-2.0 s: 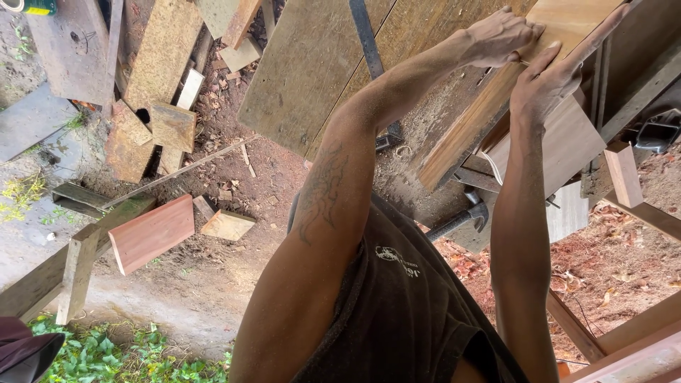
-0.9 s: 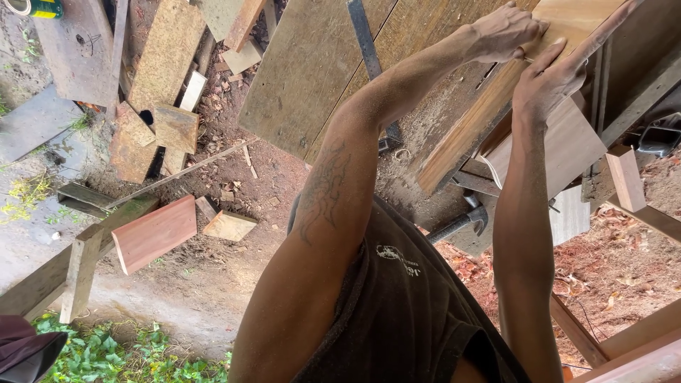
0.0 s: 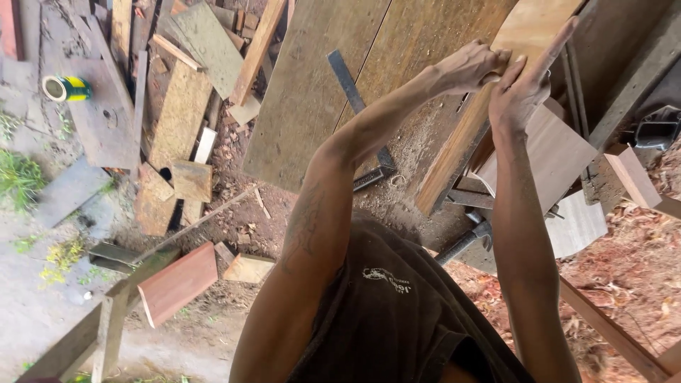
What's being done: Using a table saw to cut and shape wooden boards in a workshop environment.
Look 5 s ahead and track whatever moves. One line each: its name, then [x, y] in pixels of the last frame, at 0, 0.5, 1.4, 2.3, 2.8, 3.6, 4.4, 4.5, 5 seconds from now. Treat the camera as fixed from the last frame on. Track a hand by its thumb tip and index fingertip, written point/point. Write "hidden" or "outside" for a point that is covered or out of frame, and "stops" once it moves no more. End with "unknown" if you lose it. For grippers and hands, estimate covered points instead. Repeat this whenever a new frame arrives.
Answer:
light wooden board with a curved edge: [535, 26] [531, 28] outside [507, 152] [467, 169] [493, 152] [501, 124] [501, 124] [494, 127]
left hand: [504, 72]/[499, 68] [505, 71]/[497, 66] outside [470, 111]/[478, 109] [438, 190]/[431, 199] [430, 199]/[456, 182] [439, 170]/[461, 153] [442, 169]/[458, 156] [449, 158]/[471, 140]
right hand: [527, 47]/[565, 31] [525, 45]/[564, 29] outside [620, 88]/[634, 104] [438, 227]/[456, 220] [458, 205]/[491, 193] [480, 165]/[514, 159] [479, 160]/[514, 155] [481, 150]/[518, 144]

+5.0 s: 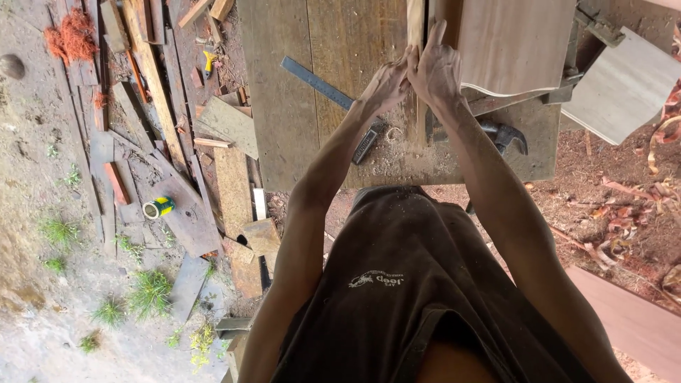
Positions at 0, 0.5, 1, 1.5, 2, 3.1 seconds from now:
light wooden board with a curved edge: [418, 19] [417, 13] [420, 9] [421, 4] outside outside
left hand: [411, 76]/[414, 46] [413, 71]/[416, 39] [417, 69]/[420, 39] [416, 60]/[419, 32] [414, 70]/[419, 57] [413, 58]/[416, 26]
right hand: [412, 42]/[440, 16] [416, 35]/[443, 5] [419, 32]/[449, 5] [419, 30]/[448, 2] [411, 27]/outside [408, 14]/outside

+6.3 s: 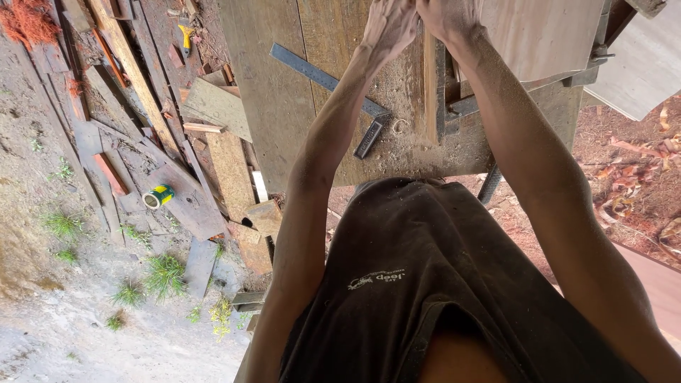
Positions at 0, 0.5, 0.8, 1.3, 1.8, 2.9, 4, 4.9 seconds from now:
left hand: [417, 17]/outside [418, 10]/outside [413, 19]/outside [416, 3]/outside [414, 8]/outside [415, 11]/outside outside outside

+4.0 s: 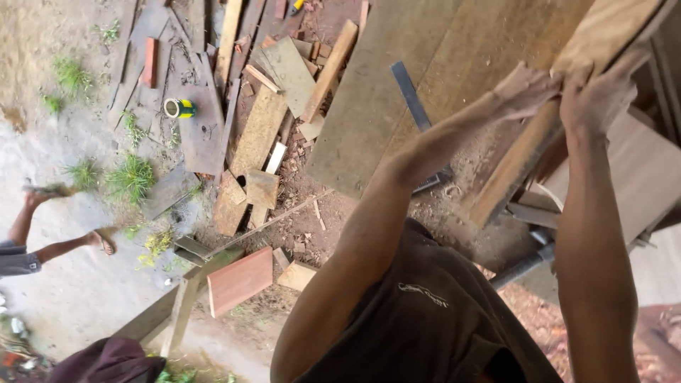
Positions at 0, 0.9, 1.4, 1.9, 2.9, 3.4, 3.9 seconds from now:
light wooden board with a curved edge: [606, 30] [595, 53] [597, 49] [602, 43] [603, 33] [587, 43] [577, 46]
left hand: [542, 95]/[566, 85] [548, 99]/[569, 74] [543, 99]/[570, 73] [547, 91]/[565, 70] [544, 88]/[560, 73] [542, 87]/[558, 67] [547, 79]/[559, 62]
right hand: [594, 65]/[632, 47] [605, 62]/[632, 48] [604, 55]/[639, 42] [606, 51]/[632, 46] [603, 47]/[642, 31] [592, 41]/[641, 25] unknown

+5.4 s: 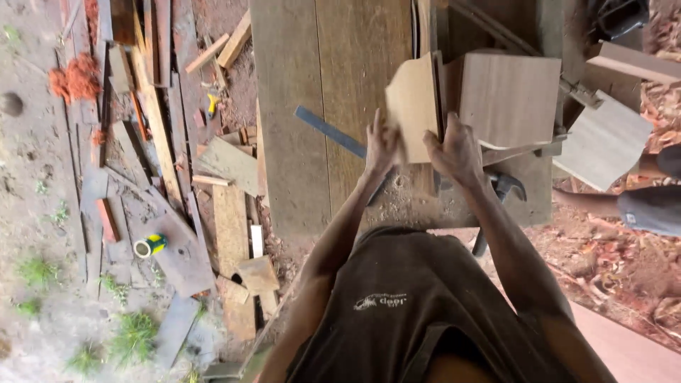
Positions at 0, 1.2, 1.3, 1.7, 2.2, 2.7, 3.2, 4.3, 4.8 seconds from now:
light wooden board with a curved edge: [415, 106] [427, 104] [426, 102] [428, 86] [429, 75] [431, 72] [434, 69] [426, 66] [425, 59]
left hand: [395, 130]/[392, 117] [423, 135]/[425, 118] [423, 134]/[425, 118] [422, 127]/[424, 105] [425, 115]/[428, 98] [428, 107]/[431, 93] [429, 104]/[433, 91] [427, 91]/[430, 80] [429, 84]/[430, 72]
right hand: [425, 141]/[437, 136] [424, 111]/[452, 84] [424, 108]/[449, 85] [430, 94]/[456, 66] [426, 84]/[453, 60] [427, 76]/[454, 53] [437, 70]/[455, 48] [422, 71]/[435, 58] [425, 62]/[431, 41]

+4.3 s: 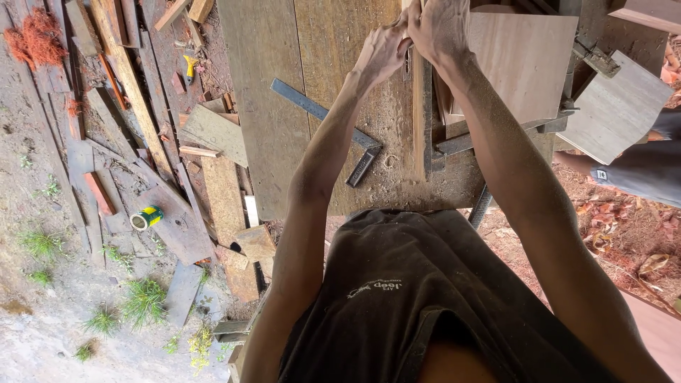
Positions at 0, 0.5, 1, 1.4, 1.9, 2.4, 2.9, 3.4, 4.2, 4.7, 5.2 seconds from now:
light wooden board with a curved edge: [409, 4] outside outside outside [426, 75] [434, 105] [434, 112] [431, 104] [439, 83] [438, 82] [434, 75]
left hand: [410, 37]/[412, 23] [412, 28]/[413, 12] outside outside [403, 127]/[415, 138] [430, 176]/[431, 150] [429, 165]/[432, 148] [428, 152]/[428, 141] [425, 149]/[426, 131] [427, 143]/[429, 135] [427, 131]/[431, 117]

